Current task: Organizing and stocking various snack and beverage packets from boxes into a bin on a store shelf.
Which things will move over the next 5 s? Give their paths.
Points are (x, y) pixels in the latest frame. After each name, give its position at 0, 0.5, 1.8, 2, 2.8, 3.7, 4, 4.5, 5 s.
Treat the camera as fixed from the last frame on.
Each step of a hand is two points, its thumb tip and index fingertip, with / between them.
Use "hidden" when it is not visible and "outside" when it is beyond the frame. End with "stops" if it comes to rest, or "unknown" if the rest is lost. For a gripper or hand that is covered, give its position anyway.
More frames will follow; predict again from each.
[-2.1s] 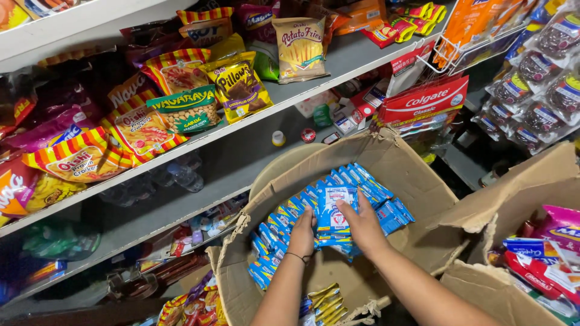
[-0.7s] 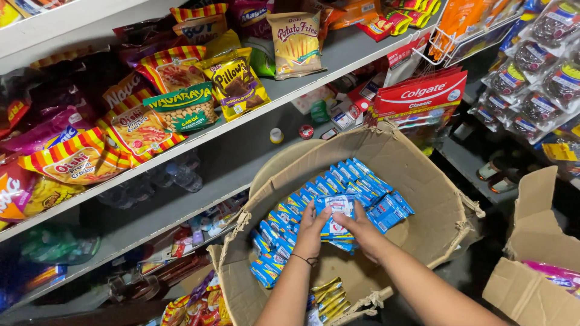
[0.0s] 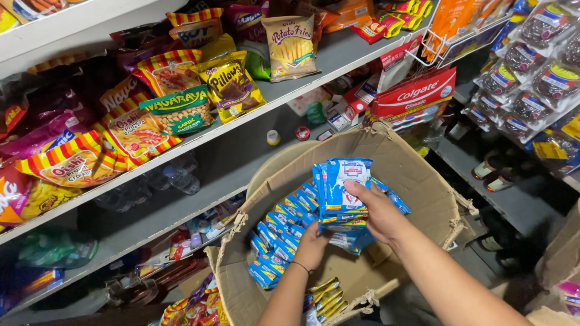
strip of blue sachets: (343, 197) (341, 212) (352, 189) (350, 188) (324, 230) (327, 224) (338, 199) (330, 214) (330, 227)
left hand: (335, 236)/(334, 221) (315, 213)/(325, 210) (330, 243)/(327, 222) (331, 239)/(332, 233) (294, 213)/(325, 211) (288, 205)/(322, 205) (322, 248)/(324, 222) (306, 219)/(314, 212) (296, 207)/(334, 207)
right hand: (351, 183)/(339, 178) (349, 199)/(345, 188) (378, 171)/(344, 166) (376, 169)/(347, 163) (326, 234)/(340, 200) (333, 220)/(326, 204) (353, 189)/(332, 185) (345, 204)/(322, 203) (331, 237)/(346, 197)

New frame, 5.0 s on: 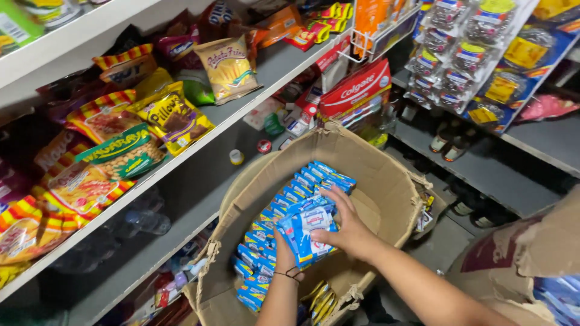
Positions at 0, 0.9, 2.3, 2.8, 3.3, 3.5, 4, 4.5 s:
strip of blue sachets: (310, 232) outside outside outside outside outside outside hidden
left hand: (274, 220)/(311, 211) outside outside outside outside outside outside (394, 214)/(399, 204)
right hand: (313, 242)/(319, 199) outside outside outside outside outside outside (416, 212)/(406, 207)

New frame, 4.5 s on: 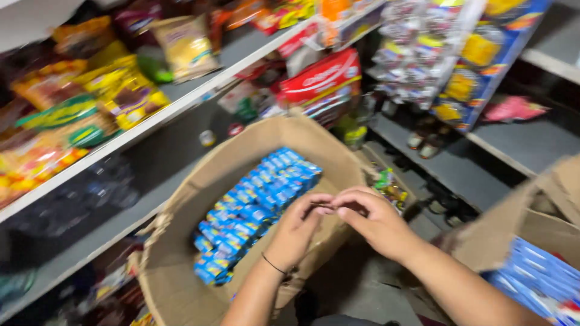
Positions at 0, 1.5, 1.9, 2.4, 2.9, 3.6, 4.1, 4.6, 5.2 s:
strip of blue sachets: (222, 258) (212, 251) (180, 227) (202, 220) (189, 224) (201, 220) (185, 215) (198, 211) (198, 229)
left hand: (324, 211)/(331, 201) (218, 247)/(221, 244) (189, 240)/(178, 219) (201, 223)/(214, 217) (193, 227)/(200, 216) (193, 215)/(210, 208) (170, 225)/(196, 204) (206, 223)/(213, 215) (191, 223)/(213, 215)
right hand: (342, 210)/(337, 204) (231, 267)/(228, 251) (201, 214)/(201, 211) (215, 207)/(219, 210) (201, 217)/(203, 207) (223, 212)/(221, 204) (204, 211)/(205, 196) (207, 201)/(208, 185) (211, 232)/(213, 206)

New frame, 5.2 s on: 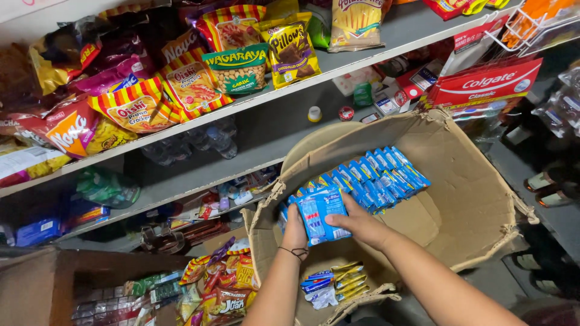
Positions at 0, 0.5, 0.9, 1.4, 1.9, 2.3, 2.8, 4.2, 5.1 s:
strip of blue sachets: (324, 216) (338, 179) (332, 207) (334, 209) (343, 184) (344, 190) (351, 203) outside outside
left hand: (297, 200)/(317, 199) (322, 230)/(326, 209) (302, 198)/(317, 194) (305, 198)/(326, 191) (319, 232)/(325, 210) (312, 204)/(322, 200) (318, 196)/(344, 194) outside outside
right hand: (328, 220)/(329, 192) (352, 169)/(334, 153) (346, 195)/(334, 177) (344, 214)/(334, 182) (361, 175)/(340, 167) (368, 182)/(343, 170) (361, 199)/(360, 165) outside outside

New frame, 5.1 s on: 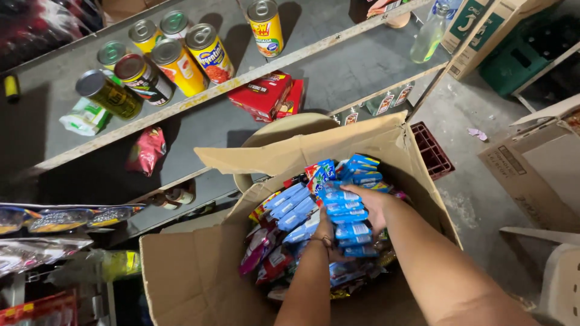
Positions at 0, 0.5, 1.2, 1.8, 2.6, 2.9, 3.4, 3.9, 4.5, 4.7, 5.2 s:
strip of blue sachets: (346, 216) (341, 183) (346, 203) outside hidden hidden hidden hidden hidden hidden hidden
left hand: (323, 205)/(351, 209) (332, 208)/(328, 210) (328, 224)/(321, 213) outside outside outside outside outside outside outside outside
right hand: (339, 186)/(331, 210) (339, 184)/(349, 174) (332, 188)/(332, 175) outside outside outside outside outside outside outside outside

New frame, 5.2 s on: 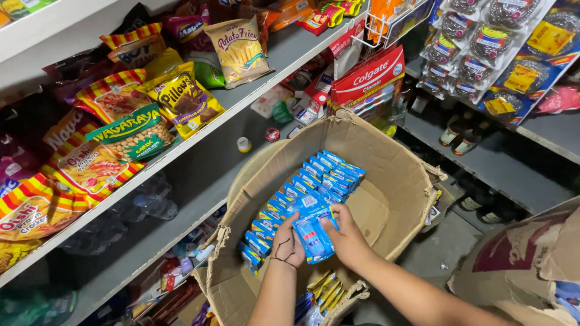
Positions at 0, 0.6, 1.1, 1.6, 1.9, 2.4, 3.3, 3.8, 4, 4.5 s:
strip of blue sachets: (314, 231) (311, 237) (315, 230) (321, 226) (320, 230) (315, 226) (325, 200) (330, 196) (328, 188) (321, 209)
left hand: (299, 213)/(310, 208) (282, 215)/(296, 206) (319, 234)/(314, 214) (298, 212)/(315, 212) (281, 216)/(314, 204) (299, 209)/(285, 200) (302, 227)/(305, 228) (309, 234)/(312, 211) (316, 240)/(315, 231) (296, 210)/(304, 201)
right hand: (321, 222)/(322, 212) (310, 246)/(309, 233) (317, 237)/(315, 212) (324, 210)/(320, 196) (321, 220)/(323, 202) (317, 224)/(319, 197) (337, 192)/(318, 188) (343, 189)/(322, 186) (349, 174)/(322, 171) (328, 200)/(319, 188)

